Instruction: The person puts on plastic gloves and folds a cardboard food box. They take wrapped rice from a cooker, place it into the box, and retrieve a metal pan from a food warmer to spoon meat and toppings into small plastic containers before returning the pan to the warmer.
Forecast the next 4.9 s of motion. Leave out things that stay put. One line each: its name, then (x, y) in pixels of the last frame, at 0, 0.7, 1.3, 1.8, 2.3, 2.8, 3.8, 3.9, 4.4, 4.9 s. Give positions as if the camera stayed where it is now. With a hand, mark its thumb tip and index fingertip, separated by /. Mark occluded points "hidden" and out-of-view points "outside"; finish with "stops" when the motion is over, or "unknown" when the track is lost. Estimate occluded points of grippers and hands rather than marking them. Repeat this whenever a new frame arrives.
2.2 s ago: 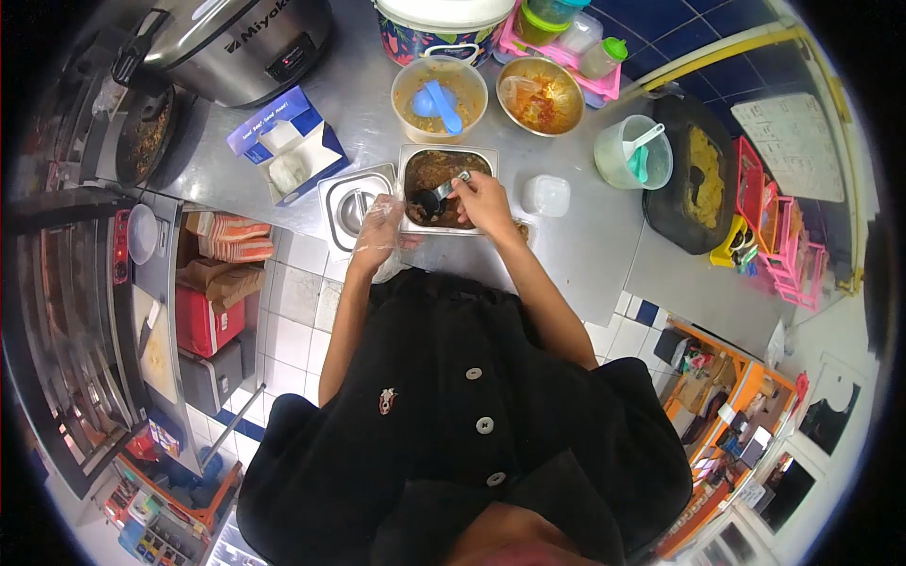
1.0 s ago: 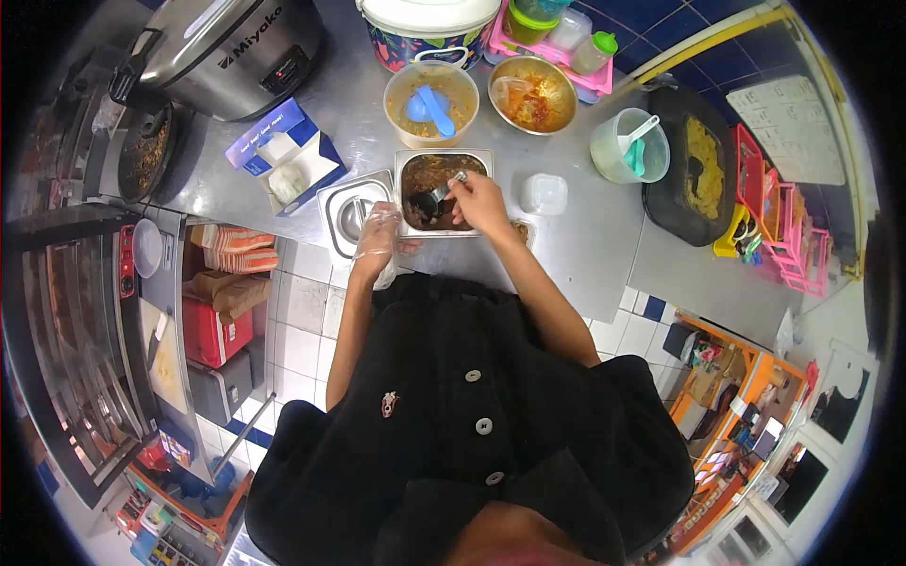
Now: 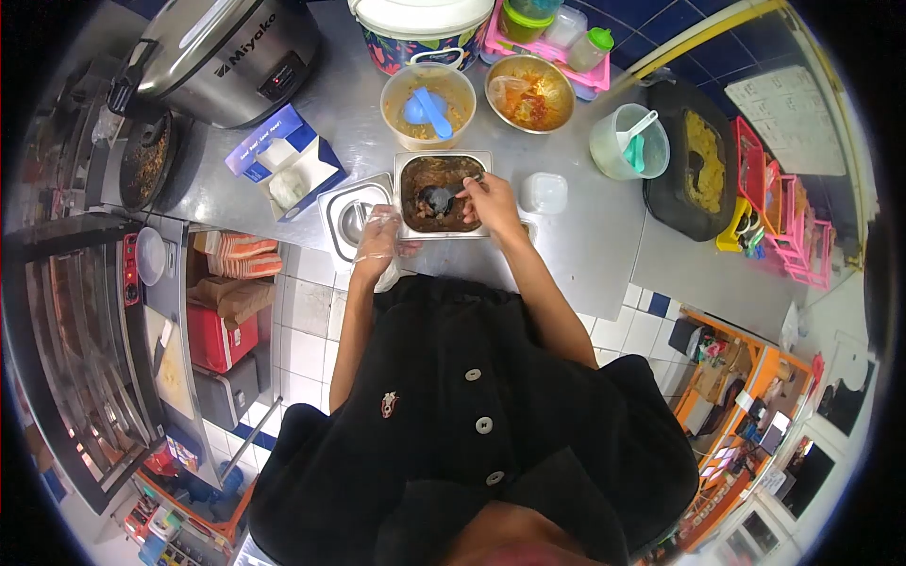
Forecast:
steel pan lid: (357, 219) (363, 217) (357, 237) (430, 211) (437, 196) (450, 190) (428, 194) stops
black serving spoon: (452, 197) (529, 243) (492, 199) (485, 200) stops
round teal topping tub: (537, 1) (537, 1) (537, 1) (537, 1) (537, 1) outside (581, 259) (580, 263) (581, 265) (586, 260)
round teal lid: hidden hidden hidden hidden outside outside (601, 256) (601, 262) (599, 263) (626, 288)
left hand: (397, 214)/(397, 214) (364, 230)/(351, 231) (362, 242)/(348, 254) (439, 221)/(420, 224) (459, 194)/(435, 194) (467, 177)/(434, 180) (513, 248)/(501, 233) (512, 247)/(500, 236) (538, 258)/(529, 244) (575, 262)/(573, 247)
right hand: (465, 180)/(462, 188) (539, 264)/(536, 250) (521, 206)/(513, 209) (527, 201)/(536, 187) (531, 169)/(534, 161) outside (578, 249)/(621, 238) (582, 244)/(613, 232) (577, 243)/(595, 235) (641, 251)/(642, 257)

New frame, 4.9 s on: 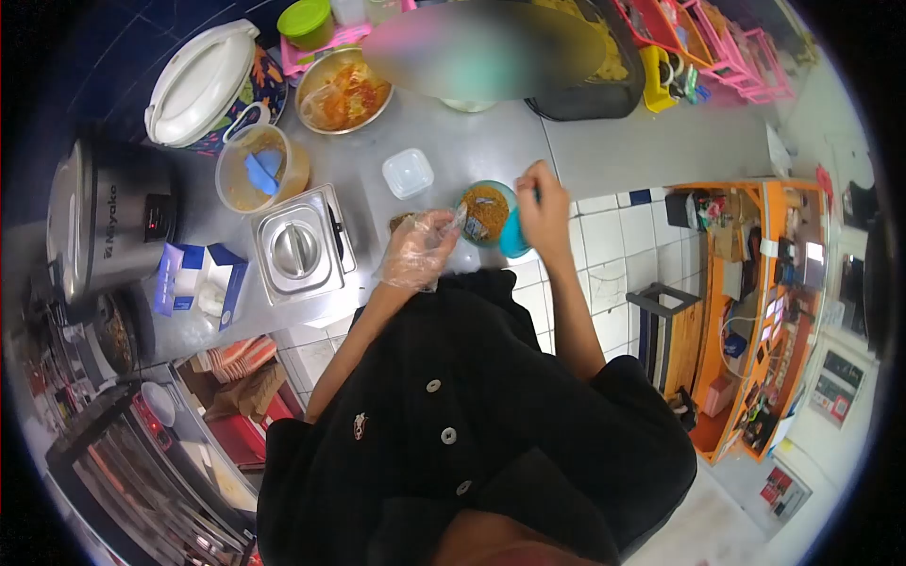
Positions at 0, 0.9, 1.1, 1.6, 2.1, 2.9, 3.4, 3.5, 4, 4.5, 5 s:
round teal lid: (520, 232) (549, 248) (549, 251) (557, 257) (555, 256) (554, 252) (555, 251) (555, 252) (556, 251) (560, 251) (511, 220)
left hand: (455, 232)/(447, 217) (494, 225)/(494, 220) (495, 226)/(495, 222) (498, 227)/(498, 217) (485, 231)/(481, 220) (411, 227)/(402, 219) (411, 222)/(403, 216) (407, 222)/(400, 217) (413, 220)/(404, 216) (407, 228)/(404, 222) (413, 228)/(403, 224)
right hand: (520, 179)/(527, 184) (566, 203)/(567, 216) (569, 208)/(568, 220) (579, 215)/(576, 226) (578, 216)/(575, 226) (577, 214)/(574, 224) (578, 213)/(575, 223) (578, 213)/(575, 224) (579, 213)/(576, 223) (577, 207)/(577, 224) (487, 185)/(523, 179)

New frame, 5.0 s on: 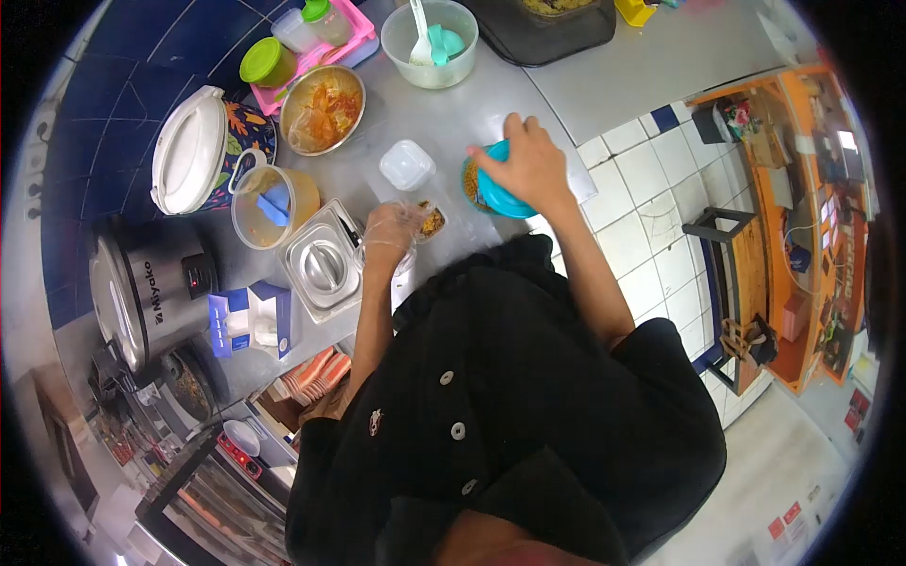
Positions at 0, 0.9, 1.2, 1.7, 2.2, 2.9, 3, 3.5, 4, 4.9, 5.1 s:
round teal topping tub: (493, 181) (494, 178) (496, 176) (496, 173) (493, 171) (425, 135) (352, 99) (232, 60) (244, 56) stops
round teal lid: (508, 180) (497, 177) (499, 175) (498, 169) (495, 166) (425, 118) (347, 82) (217, 53) (201, 63) stops
small clear square lid: (406, 164) (406, 164) (406, 164) (406, 164) (406, 164) (406, 164) (406, 164) (406, 164) (406, 164) (391, 171) (415, 222)
left hand: (423, 215)/(414, 215) (418, 219)/(412, 215) (423, 214)/(413, 215) (413, 207)/(401, 210) (405, 214)/(394, 218) (313, 261)/(279, 267) (327, 270)/(271, 278) (328, 273)/(279, 269) (335, 282)/(294, 246) (331, 295)/(308, 269) (325, 304)/(294, 284)
right hand: (474, 152)/(511, 134) (461, 159)/(480, 136) (468, 172)/(483, 138) (470, 190)/(481, 138) (465, 195)/(481, 143) (417, 156)/(415, 77) (342, 121)/(329, 43) (221, 77)/(202, 49) (252, 97)/(242, 68) (398, 196)/(359, 157) (425, 244)/(388, 211)

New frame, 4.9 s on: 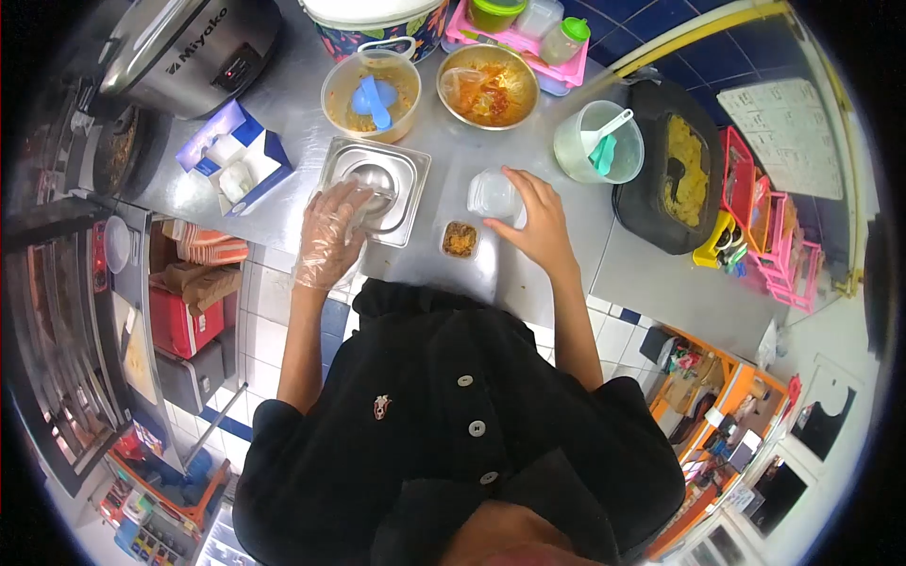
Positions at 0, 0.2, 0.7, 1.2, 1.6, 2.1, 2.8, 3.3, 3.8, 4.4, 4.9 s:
small clear container of meat: (459, 239) (459, 239) (459, 241) (456, 242) (456, 245) (469, 251) (475, 256) stops
small clear square lid: (497, 195) (466, 242) (460, 241) (457, 239) (455, 241) (468, 247) (475, 254) stops
stack of small clear containers: (490, 197) (490, 197) (490, 197) (490, 197) (490, 197) (490, 197) (490, 197) (489, 180) (560, 49) (542, 6) (547, 8)
left hand: (356, 229)/(370, 193) (346, 231)/(348, 192) (336, 234)/(334, 196) (338, 228)/(336, 188) (332, 218)/(328, 184) (327, 202)/(308, 182) (325, 203)/(322, 193) (324, 202)/(322, 194) (326, 197)/(320, 190) (326, 194)/(327, 187) (327, 188)/(324, 187)
right hand: (493, 223)/(506, 170) (465, 268)/(469, 220) (456, 267)/(454, 222) (435, 253)/(448, 219) (437, 247)/(446, 222) (451, 253)/(457, 235) (488, 211)/(488, 153) (494, 207)/(495, 146) (546, 70)/(585, 11) (551, 18)/outside (497, 135)/(487, 93)

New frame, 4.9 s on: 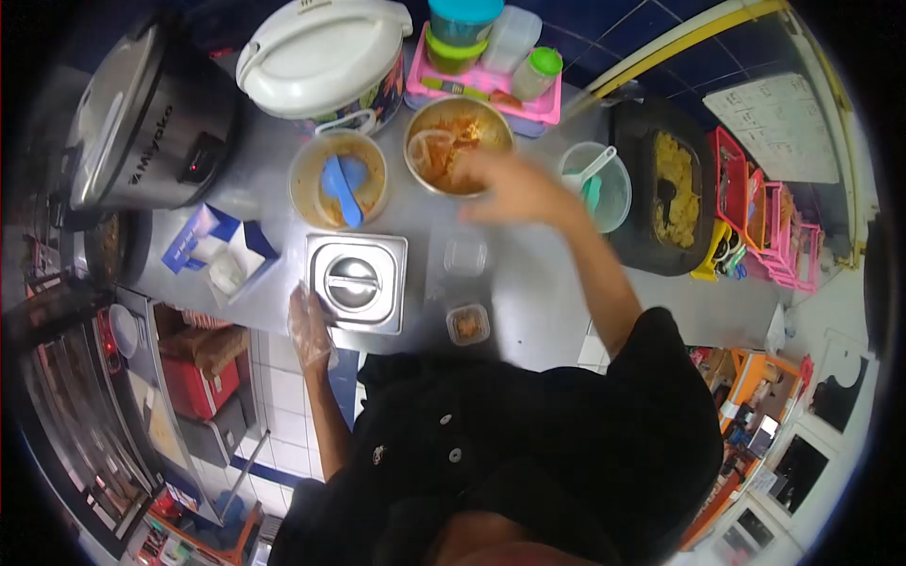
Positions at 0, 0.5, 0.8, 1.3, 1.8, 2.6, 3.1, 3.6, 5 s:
square steel food pan: (355, 284) (355, 286) (354, 286) (359, 283) (348, 306) (198, 504) (145, 511) (134, 490) hidden
steel pan lid: (353, 283) (353, 283) (353, 283) (353, 283) (346, 304) (198, 502) (142, 508) (129, 486) hidden
single empty clear container: (464, 255) (462, 226) (525, 17) (517, 27) (517, 27) hidden hidden hidden hidden
food warmer sliding glass door: hidden hidden hidden hidden hidden (69, 388) (69, 388) (69, 388) (88, 435)
left hand: (312, 293)/(310, 284) (313, 296)/(309, 285) (311, 297)/(305, 285) (317, 297)/(313, 294) (327, 342)/(329, 333) (214, 518)/(213, 509) (166, 526)/(163, 514) (153, 494)/(154, 490) (162, 500)/(163, 488)
right hand: (470, 226)/(454, 176) (467, 252)/(455, 200) (528, 43)/outside (477, 177)/(482, 129) (453, 329)/(446, 304) (197, 465)/(202, 457) (131, 492)/(133, 488) (123, 473)/(124, 471) (117, 485)/(101, 472)

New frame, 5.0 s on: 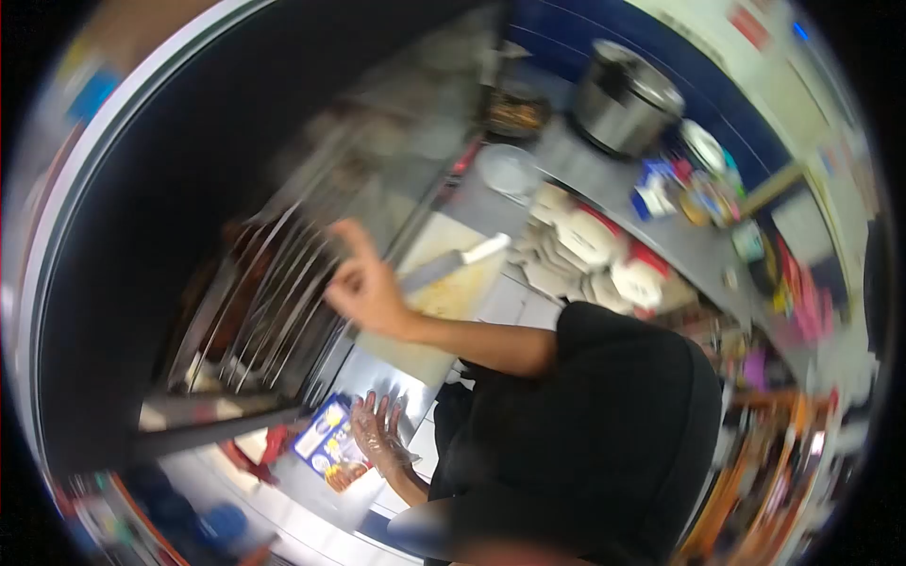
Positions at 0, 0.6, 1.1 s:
food warmer sliding glass door: (389, 163) (302, 308) (377, 242)
right hand: (332, 290)/(340, 224) (286, 452)/(240, 417) (512, 319)/(500, 308)

